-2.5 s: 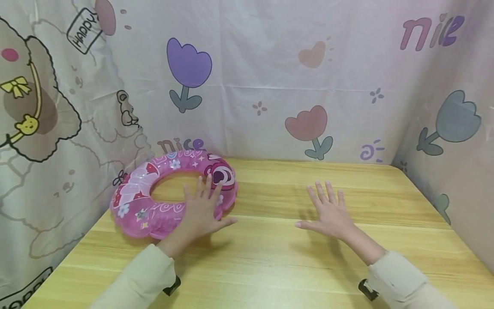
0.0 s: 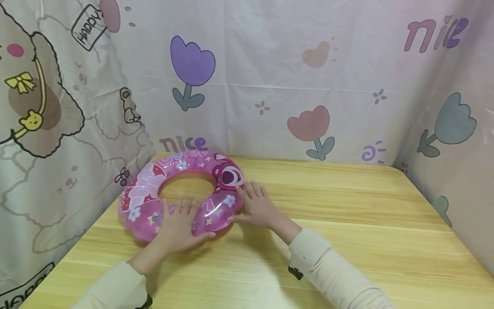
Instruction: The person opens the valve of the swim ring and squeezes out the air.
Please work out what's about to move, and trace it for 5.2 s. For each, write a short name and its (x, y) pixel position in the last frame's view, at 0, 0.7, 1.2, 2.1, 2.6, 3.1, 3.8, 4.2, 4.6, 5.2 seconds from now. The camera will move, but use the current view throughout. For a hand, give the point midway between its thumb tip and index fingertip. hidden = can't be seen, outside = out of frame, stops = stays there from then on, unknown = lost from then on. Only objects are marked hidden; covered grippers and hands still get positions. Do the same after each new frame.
pink inflatable swim ring: (182, 196) (194, 197) (203, 197) (223, 201) (238, 203) (250, 204) (251, 204) (254, 204) (261, 203) (268, 203)
left hand: (202, 217) (213, 223) (220, 220) (218, 217) (216, 221) (212, 219) (213, 220) (220, 223) (232, 229) (246, 238)
right hand: (228, 203) (229, 206) (237, 207) (262, 208) (279, 209) (294, 208) (279, 225) (286, 218) (300, 210) (316, 196)

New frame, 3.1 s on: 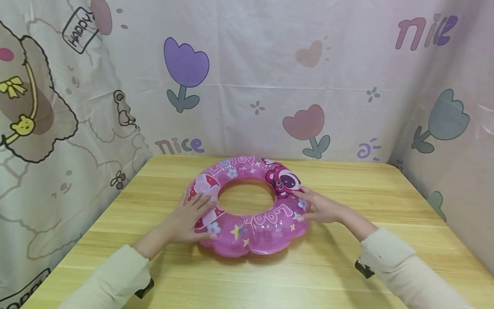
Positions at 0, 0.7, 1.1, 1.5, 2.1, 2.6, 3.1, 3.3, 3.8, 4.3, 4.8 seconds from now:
pink inflatable swim ring: (246, 204) (248, 204) (251, 204) (258, 203) (264, 203) stops
left hand: (209, 220) (210, 222) (217, 224) (229, 229) (243, 238) (227, 223) (231, 225) (236, 230) (254, 243) (250, 232) (246, 230)
right hand: (291, 207) (276, 224) (282, 217) (296, 209) (312, 195) (303, 211) (301, 212) (307, 206) (316, 197) (312, 198) (311, 197)

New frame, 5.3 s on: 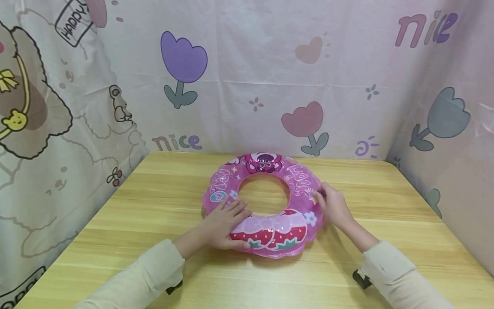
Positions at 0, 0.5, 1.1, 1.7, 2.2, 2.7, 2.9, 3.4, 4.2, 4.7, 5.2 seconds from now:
left hand: (245, 230) (245, 232) (247, 233) (247, 233) (249, 231) (257, 227) (257, 226) (257, 222) (257, 225) stops
right hand: (312, 195) (319, 191) (321, 191) (327, 187) (322, 182) (280, 205) (274, 212) (270, 218) unknown

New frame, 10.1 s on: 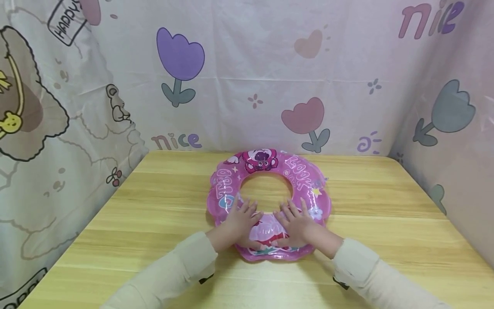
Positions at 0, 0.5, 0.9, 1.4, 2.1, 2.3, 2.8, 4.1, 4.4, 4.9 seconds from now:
right hand: (268, 229) (275, 228) (282, 221) (269, 230) (268, 233) (268, 234) unknown

